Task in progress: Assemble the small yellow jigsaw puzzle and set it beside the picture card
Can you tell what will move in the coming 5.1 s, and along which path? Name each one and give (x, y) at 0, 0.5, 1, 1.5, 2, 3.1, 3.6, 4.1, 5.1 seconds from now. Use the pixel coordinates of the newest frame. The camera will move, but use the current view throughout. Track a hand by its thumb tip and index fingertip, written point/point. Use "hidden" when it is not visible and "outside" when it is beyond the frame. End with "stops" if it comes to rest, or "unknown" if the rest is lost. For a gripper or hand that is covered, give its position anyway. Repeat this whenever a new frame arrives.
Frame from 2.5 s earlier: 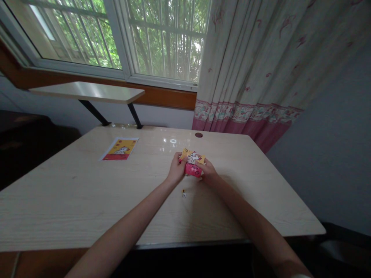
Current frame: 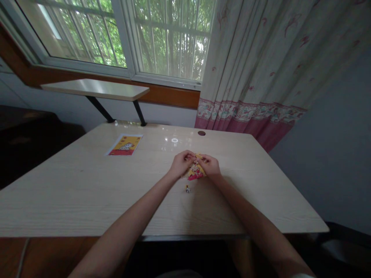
left hand: (195, 159)/(196, 158) (184, 156)/(188, 156) (188, 166)/(192, 165) (195, 172)/(196, 165) (193, 165)/(196, 162) (195, 171)/(196, 168) (195, 171)/(201, 168) (187, 169)/(190, 163) (183, 163)/(188, 164)
right hand: (197, 159)/(196, 158) (205, 157)/(202, 155) (199, 171)/(198, 159) (201, 165)/(199, 163) (203, 159)/(200, 158) (205, 166)/(199, 162) (202, 169)/(199, 160) (203, 164)/(201, 160) (202, 164)/(210, 167)

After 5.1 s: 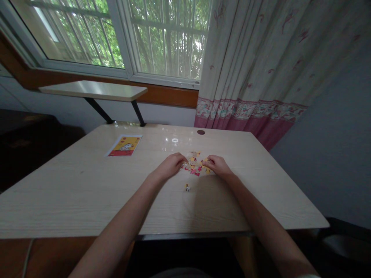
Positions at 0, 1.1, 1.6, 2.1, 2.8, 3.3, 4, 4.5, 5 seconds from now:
left hand: (182, 162)/(188, 163) (186, 169)/(190, 163) (183, 166)/(189, 166) (184, 164)/(187, 162) (188, 166)/(188, 166) (191, 162)/(190, 162) (187, 160)/(191, 155) (188, 161)/(189, 161) (181, 169)/(181, 158)
right hand: (202, 163)/(209, 166) (193, 174)/(192, 160) (199, 167)/(195, 166) (197, 166)/(195, 161) (197, 164)/(195, 162) (196, 164)/(193, 163) (194, 166)/(192, 163) (195, 164)/(192, 160) (201, 185)/(201, 161)

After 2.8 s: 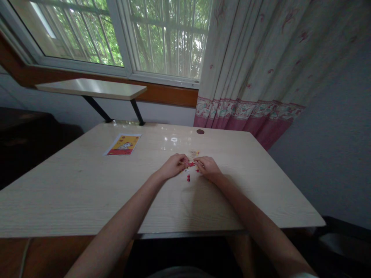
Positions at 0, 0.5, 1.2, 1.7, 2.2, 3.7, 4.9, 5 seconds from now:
small yellow and red jigsaw puzzle: (192, 164) (192, 165) (193, 170) (193, 170) (191, 169) (116, 172) stops
left hand: (187, 165)/(187, 166) (190, 161)/(189, 162) (186, 159)/(191, 154) (187, 160)/(188, 160) (181, 168)/(180, 158) (107, 171)/(114, 160) (189, 163)/(185, 153) (187, 164)/(183, 153)
right hand: (196, 163)/(194, 162) (195, 164)/(192, 162) (194, 165)/(191, 163) (194, 164)/(191, 159) (200, 185)/(200, 160) (115, 165)/(117, 157) (201, 164)/(202, 154) (200, 165)/(201, 155)

